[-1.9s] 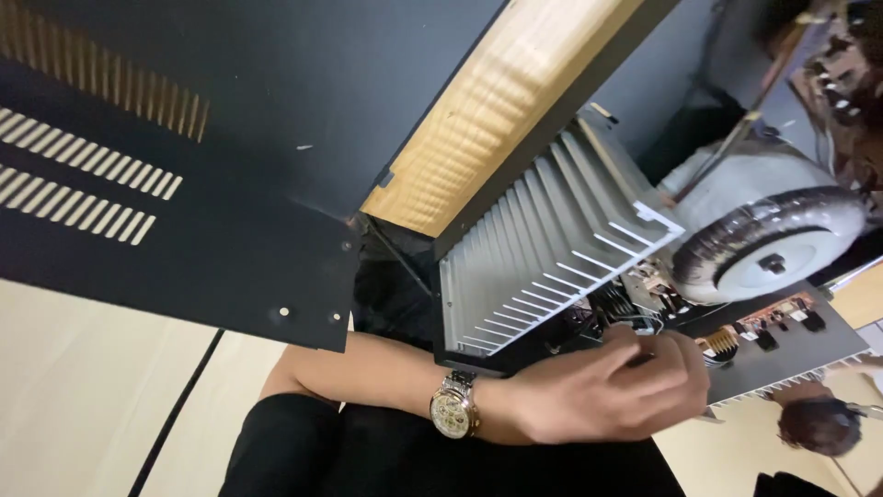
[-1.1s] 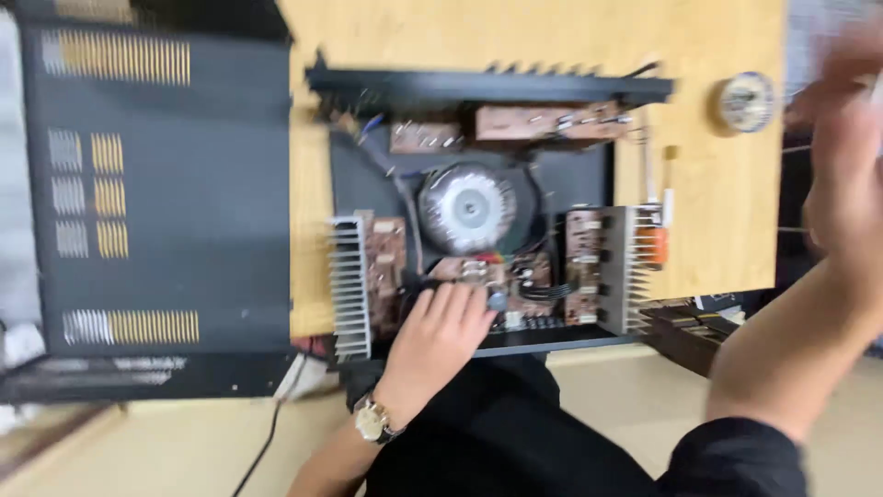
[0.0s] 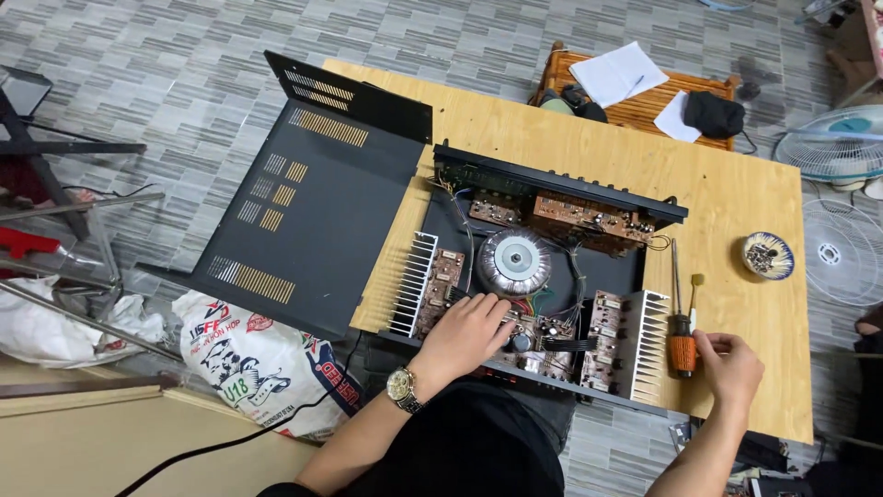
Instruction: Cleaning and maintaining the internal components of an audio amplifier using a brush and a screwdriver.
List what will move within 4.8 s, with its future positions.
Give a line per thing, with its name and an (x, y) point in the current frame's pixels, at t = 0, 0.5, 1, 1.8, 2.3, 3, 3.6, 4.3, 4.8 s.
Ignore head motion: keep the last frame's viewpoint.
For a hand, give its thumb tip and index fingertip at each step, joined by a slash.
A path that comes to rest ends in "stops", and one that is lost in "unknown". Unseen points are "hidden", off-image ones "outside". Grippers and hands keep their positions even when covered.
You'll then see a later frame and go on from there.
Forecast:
small brush with white handle and yellow head: (693, 315) (700, 323) (640, 307) (575, 287) (576, 253) (559, 268) (576, 255) (574, 251) (575, 272)
left hand: (511, 324)/(504, 308) (512, 324)/(506, 307) (505, 327)/(499, 314) (501, 319)/(496, 296) stops
right hand: (699, 336)/(709, 347) (699, 330)/(709, 341) (642, 335)/(630, 325) (573, 341)/(549, 314) (590, 296)/(567, 268) (573, 313)/(551, 283) (588, 305)/(571, 277) (585, 304)/(566, 272) (595, 318)/(599, 321)

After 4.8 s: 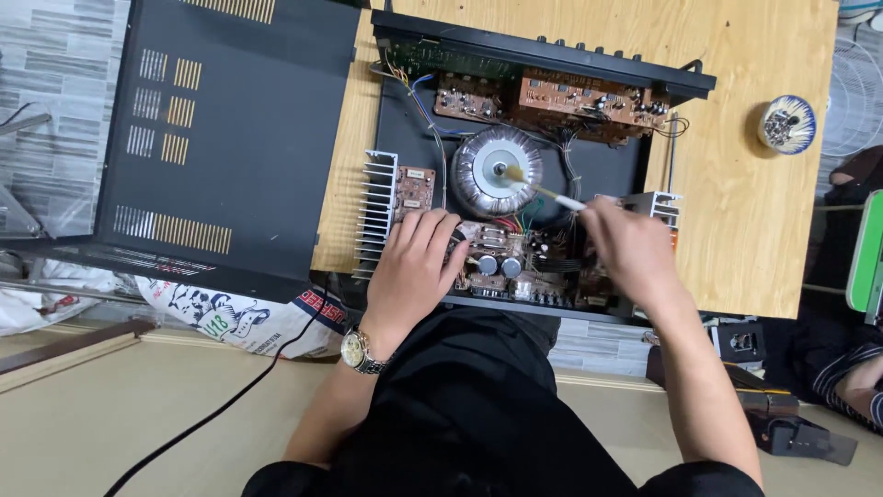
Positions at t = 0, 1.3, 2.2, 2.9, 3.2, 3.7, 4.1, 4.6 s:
small brush with white handle and yellow head: (560, 199) (528, 189) (524, 190) (533, 200) (543, 203) (565, 175) (525, 203) (527, 182)
right hand: (585, 216)/(590, 218) (551, 193)/(569, 212) (540, 203)/(558, 213) (552, 211)/(570, 222) (559, 216)/(578, 227) (579, 192)/(600, 207) (541, 218)/(559, 228) (546, 196)/(564, 209)

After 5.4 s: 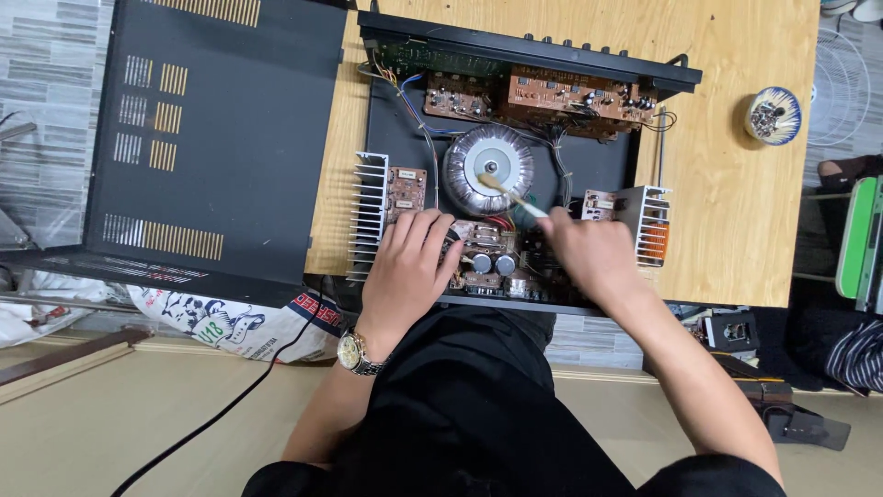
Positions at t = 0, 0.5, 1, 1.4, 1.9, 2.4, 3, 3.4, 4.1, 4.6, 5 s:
small brush with white handle and yellow head: (528, 207) (506, 207) (538, 169) (520, 191) (538, 157) (536, 190) (497, 232) (427, 183) (452, 136) (458, 155) (448, 156)
left hand: (464, 240)/(453, 215) (464, 242)/(452, 215) (465, 242)/(453, 215) (463, 240)/(452, 215) (463, 240)/(451, 213) (462, 238)/(451, 213) (496, 260)/(494, 248) (440, 206)/(439, 209) (446, 135)/(443, 139) (446, 147)/(449, 151) (434, 150)/(438, 153)
right hand: (549, 221)/(565, 230) (525, 218)/(542, 225) (550, 189)/(572, 201) (540, 204)/(557, 210) (548, 179)/(567, 187) (558, 206)/(574, 215) (522, 261)/(518, 247) (503, 266)/(494, 249) (517, 261)/(511, 255) stops

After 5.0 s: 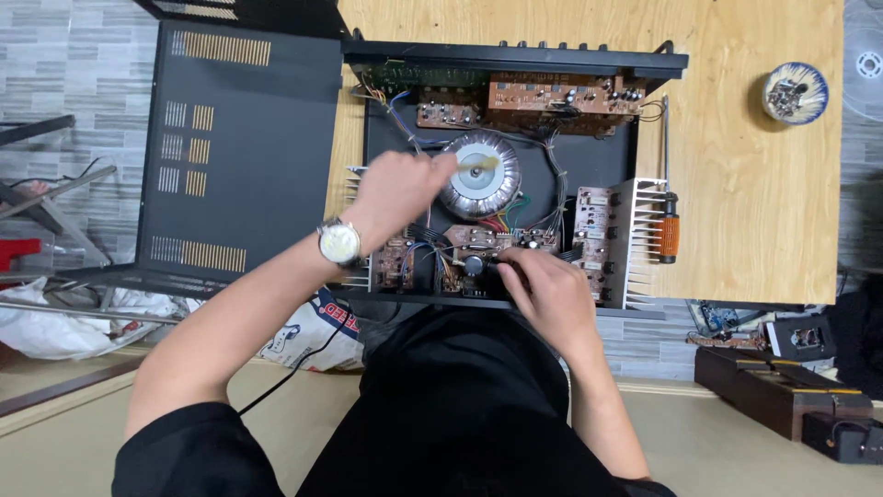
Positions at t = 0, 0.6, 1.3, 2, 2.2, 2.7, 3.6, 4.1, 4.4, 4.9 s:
small brush with white handle and yellow head: (444, 167) (444, 163) (444, 144) (467, 182) (449, 163) (421, 168) (412, 163) (436, 186) (402, 142) (442, 165)
left hand: (430, 162)/(435, 164) (431, 153)/(433, 157) (427, 140)/(430, 144) (448, 170)/(451, 173) (441, 164)/(443, 166) (405, 164)/(411, 167) (397, 163)/(400, 165) (415, 179)/(420, 178) (387, 140)/(392, 141) (424, 157)/(427, 157)

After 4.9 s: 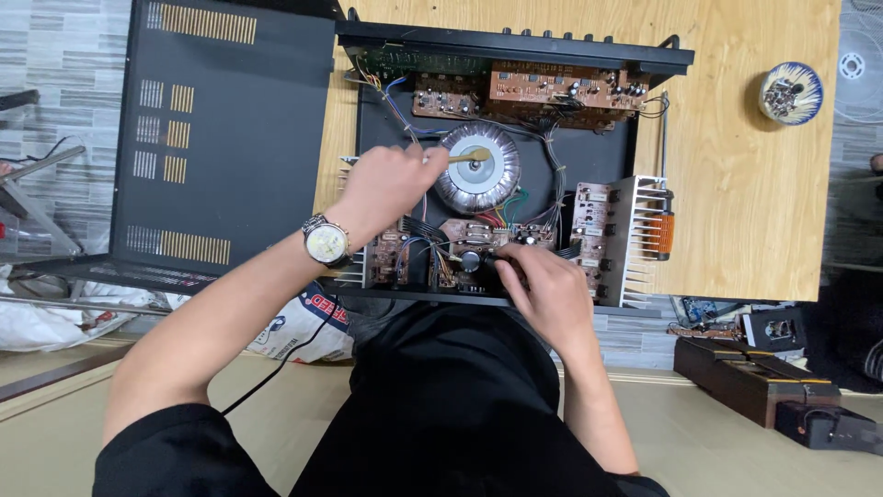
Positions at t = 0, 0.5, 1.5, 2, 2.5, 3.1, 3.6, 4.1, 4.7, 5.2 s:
small brush with white handle and yellow head: (436, 159) (443, 164) (446, 140) (443, 175) (403, 152) (422, 185) (411, 175) (433, 199) (431, 198) (426, 168)
left hand: (418, 151)/(421, 150) (425, 153)/(432, 153) (430, 140)/(434, 142) (424, 168)/(432, 167) (384, 151)/(390, 150) (403, 181)/(410, 177) (391, 173)/(398, 174) (412, 188)/(419, 188) (414, 188)/(417, 188) (414, 165)/(420, 165)

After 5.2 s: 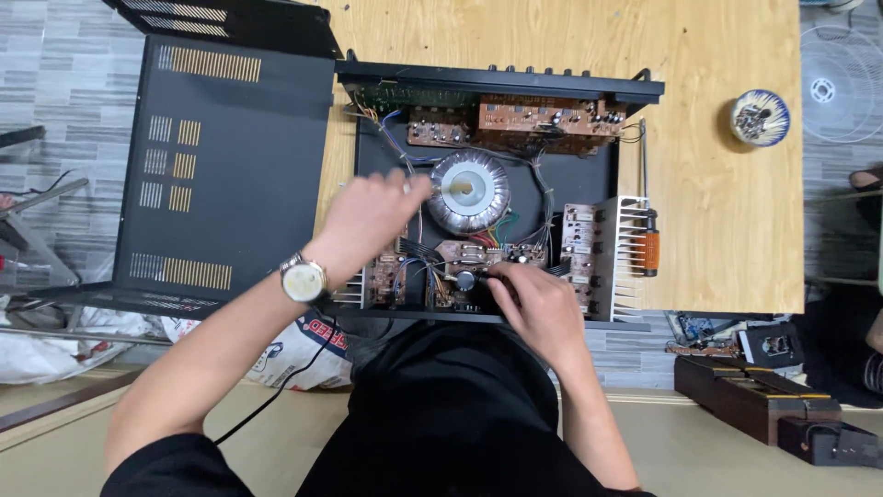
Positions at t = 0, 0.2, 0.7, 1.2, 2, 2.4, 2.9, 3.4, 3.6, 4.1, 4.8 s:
small brush with white handle and yellow head: (418, 189) (450, 199) (425, 160) (448, 173) (412, 197) (404, 182) (394, 196) (404, 171) (419, 183) (424, 163) (450, 171)
left hand: (406, 186)/(412, 186) (431, 191)/(439, 187) (410, 164)/(416, 159) (432, 172)/(441, 168) (393, 194)/(402, 192) (388, 185)/(395, 185) (375, 195)/(384, 192) (386, 172)/(396, 167) (400, 180)/(410, 173) (411, 164)/(420, 159) (437, 172)/(444, 169)

